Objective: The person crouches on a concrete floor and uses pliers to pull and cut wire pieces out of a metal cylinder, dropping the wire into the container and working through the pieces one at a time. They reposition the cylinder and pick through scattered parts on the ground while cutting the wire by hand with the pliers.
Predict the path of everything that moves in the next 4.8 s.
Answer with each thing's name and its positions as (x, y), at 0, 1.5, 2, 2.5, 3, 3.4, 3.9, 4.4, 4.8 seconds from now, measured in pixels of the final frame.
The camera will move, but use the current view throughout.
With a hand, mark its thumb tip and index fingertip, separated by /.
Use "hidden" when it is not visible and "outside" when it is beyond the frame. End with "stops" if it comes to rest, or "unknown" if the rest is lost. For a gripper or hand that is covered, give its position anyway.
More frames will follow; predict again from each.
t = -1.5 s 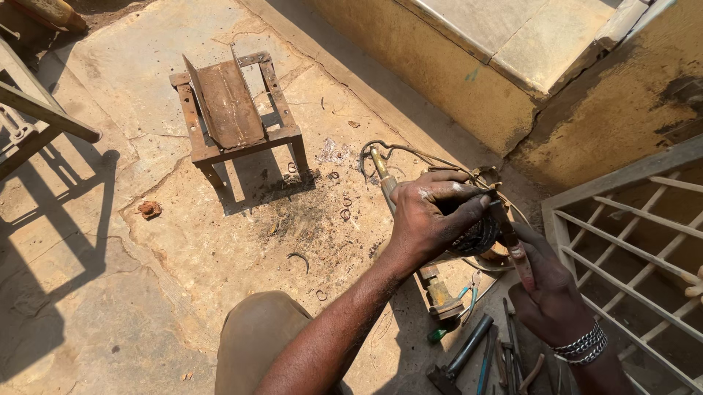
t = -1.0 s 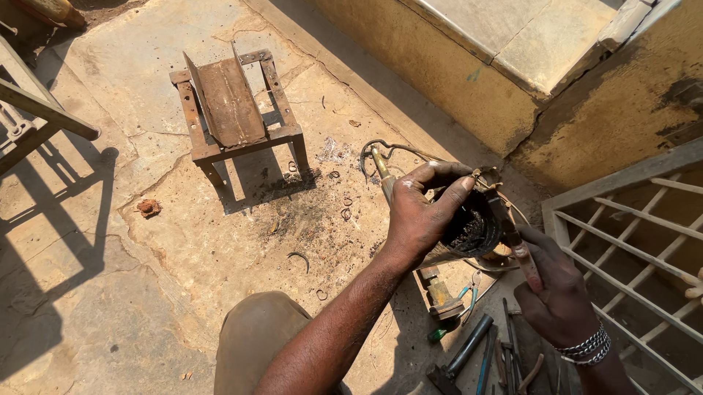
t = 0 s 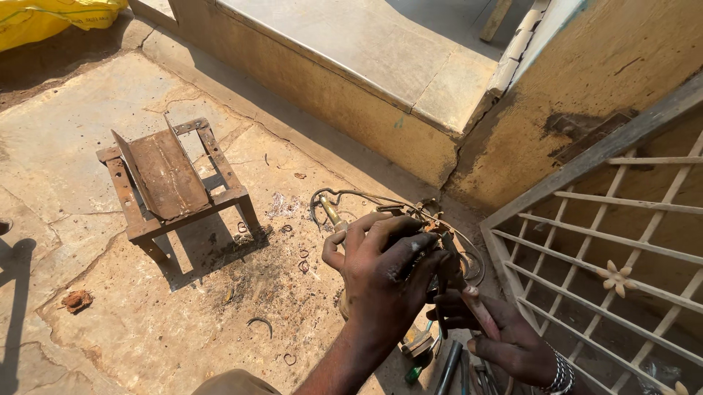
large pliers with pink handle: (467, 294) (462, 264) (466, 250) (460, 257) (451, 267) (453, 266) (441, 272) (472, 255) (462, 246)
left hand: (438, 256)/(430, 237) (397, 236)/(373, 179) (429, 287)/(400, 195) (442, 286)/(406, 196) (442, 284)/(401, 198) (440, 288)/(388, 199) (433, 280)/(376, 194) (446, 283)/(397, 200) (446, 283)/(393, 199)
right hand: (473, 346)/(449, 291) (500, 317)/(468, 267) (493, 289)/(479, 248) (483, 299)/(481, 258) (470, 300)/(480, 273) (500, 304)/(491, 272) (441, 324)/(433, 309) (462, 283)/(459, 236) (489, 279)/(490, 245)

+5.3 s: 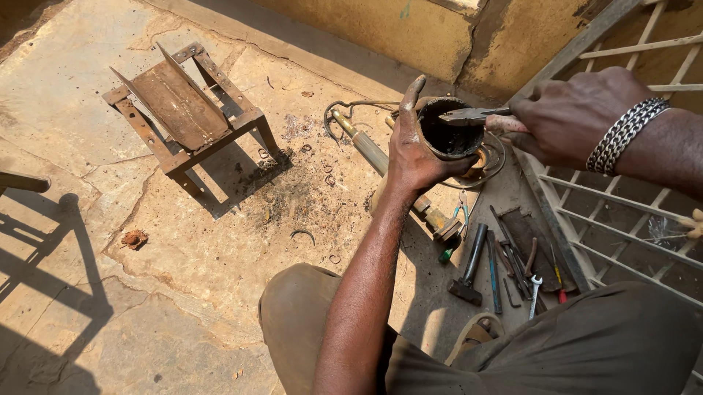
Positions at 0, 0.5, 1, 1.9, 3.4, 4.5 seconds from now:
large pliers with pink handle: (494, 118) (495, 119) (537, 128) (515, 100) (505, 106) (514, 127)
left hand: (478, 160)/(418, 76) (486, 152)/(419, 69) (457, 161)/(418, 76) (468, 160)/(423, 91) (465, 162)/(416, 92) (467, 168)/(414, 89)
right hand: (521, 135)/(542, 113) (521, 150)/(542, 143) (553, 175)/(540, 159) (558, 117)/(555, 85) (560, 120)/(533, 80) (560, 157)/(530, 132)

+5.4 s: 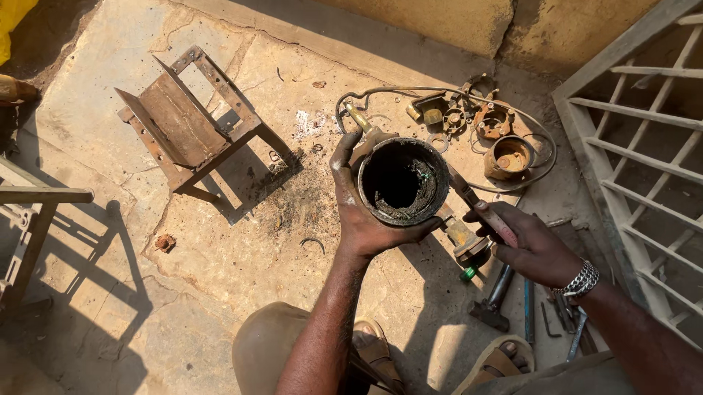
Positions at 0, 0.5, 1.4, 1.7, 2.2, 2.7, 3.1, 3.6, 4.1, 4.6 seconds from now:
metal cylinder motor casing: (402, 183) (398, 186) (406, 185) (403, 188) (401, 182) (407, 185) (398, 174) (404, 172) (408, 172) (408, 167)
large pliers with pink handle: (478, 208) (490, 203) (510, 245) (521, 226) (512, 207) (532, 187) (518, 192) (478, 148) (471, 142) (555, 125)
left hand: (440, 218)/(358, 133) (425, 226)/(364, 137) (431, 170)/(420, 160) (412, 196)/(365, 112) (423, 216)/(407, 138) (468, 193)/(351, 148) (438, 191)/(344, 103) (449, 185)/(361, 103) (461, 184)/(375, 104) (454, 188)/(373, 106)
right hand: (495, 249)/(479, 205) (492, 249)/(483, 202) (515, 298)/(484, 249) (519, 279)/(497, 229) (510, 263)/(494, 219) (524, 253)/(512, 194) (542, 216)/(519, 179) (536, 164)/(513, 123) (544, 163)/(521, 115) (579, 174)/(582, 124)

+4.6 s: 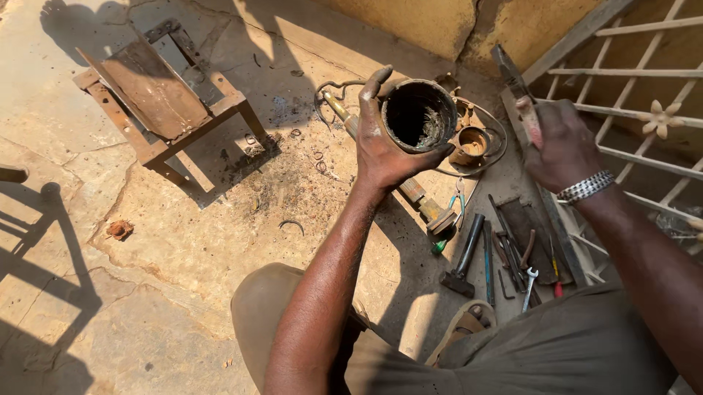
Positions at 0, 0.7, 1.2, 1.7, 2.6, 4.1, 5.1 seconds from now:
metal cylinder motor casing: (415, 123) (396, 140) (406, 142) (400, 155) stops
large pliers with pink handle: (523, 99) (455, 199) stops
teal-handled wire cutters: hidden hidden hidden (515, 108) (435, 72) (423, 78) (460, 71)
left hand: (451, 144)/(385, 68) (431, 161)/(375, 87) (429, 170)/(395, 84) (412, 98)/(399, 82) (398, 53)/(399, 50) (354, 21)/(383, 72) (433, 29)/outside
right hand: (535, 145)/(536, 105) (461, 188)/(469, 181) (452, 192)/(474, 181) (541, 140)/(539, 115) (497, 45)/(511, 27) (531, 11)/(496, 68) (502, 47)/(433, 43)

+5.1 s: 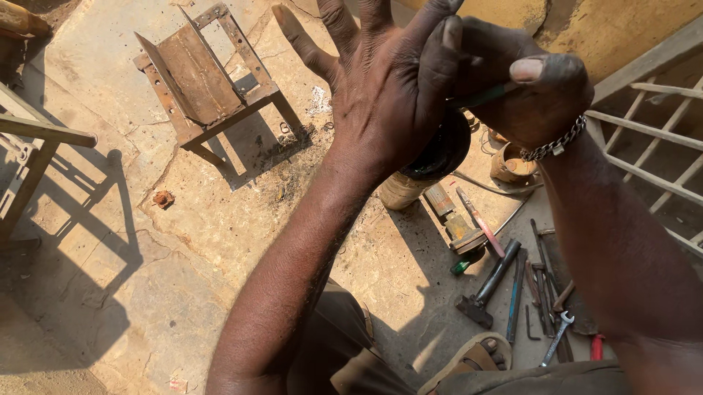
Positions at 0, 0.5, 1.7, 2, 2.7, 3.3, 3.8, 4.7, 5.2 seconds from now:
metal cylinder motor casing: (421, 165) (421, 165) (421, 165) (421, 165) (421, 165) (421, 165) (421, 165) (426, 151) (426, 158)
teal-handled wire cutters: (478, 97) (454, 115) (437, 85) (440, 83) (453, 79) (449, 80) (473, 83) (604, 120) (518, 85)
short thin wire piece: hidden hidden hidden hidden hidden hidden (346, 107) (350, 175) (350, 175)
left hand: (446, 44)/outside (401, 75)/(406, 28) (413, 122)/(406, 126) (415, 122)/(407, 128) (421, 117)/(415, 116) (425, 102)/(418, 93) (344, 110)/(343, 94) (485, 152)/(424, 51) (486, 179)/(421, 58)
right hand: (532, 73)/(450, 59) (553, 95)/(460, 114) (432, 87)/(436, 93) (432, 85)/(438, 94) (446, 78)/(454, 82) (437, 71)/(449, 78) (459, 72)/(472, 71) (637, 86)/(663, 74) (552, 91)/outside

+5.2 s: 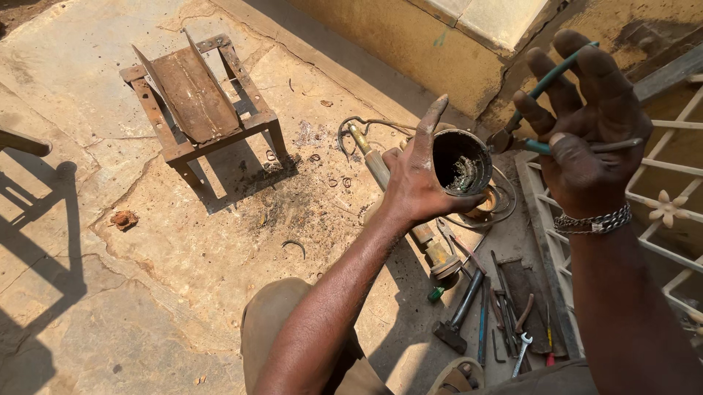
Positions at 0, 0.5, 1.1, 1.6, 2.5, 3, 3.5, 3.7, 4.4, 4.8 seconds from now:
metal cylinder motor casing: (442, 181) (436, 177) (445, 174) (445, 174) (445, 174) (445, 174) (445, 174) (445, 174) (454, 174) (448, 174)
teal-handled wire cutters: (536, 123) (482, 126) (463, 124) (462, 127) (465, 117) (491, 128) (507, 124) (475, 125) (550, 192) (556, 193)
left hand: (485, 202)/(439, 101) (477, 179)/(452, 103) (444, 95)/(447, 68) (442, 100)/(448, 76) (465, 108)/(462, 91) (457, 119)/(463, 76) (491, 127)/(484, 88) (442, 122)/(432, 85) (438, 174)/(448, 156) (437, 161)/(456, 145)
right hand: (555, 131)/(591, 58) (513, 127)/(501, 114) (620, 98)/(530, 126) (589, 97)/(528, 137) (580, 96)/(515, 127) (562, 96)/(512, 124) (537, 100)/(501, 115) (502, 96)/(476, 105) (619, 156)/(553, 170) (625, 177)/(566, 187)

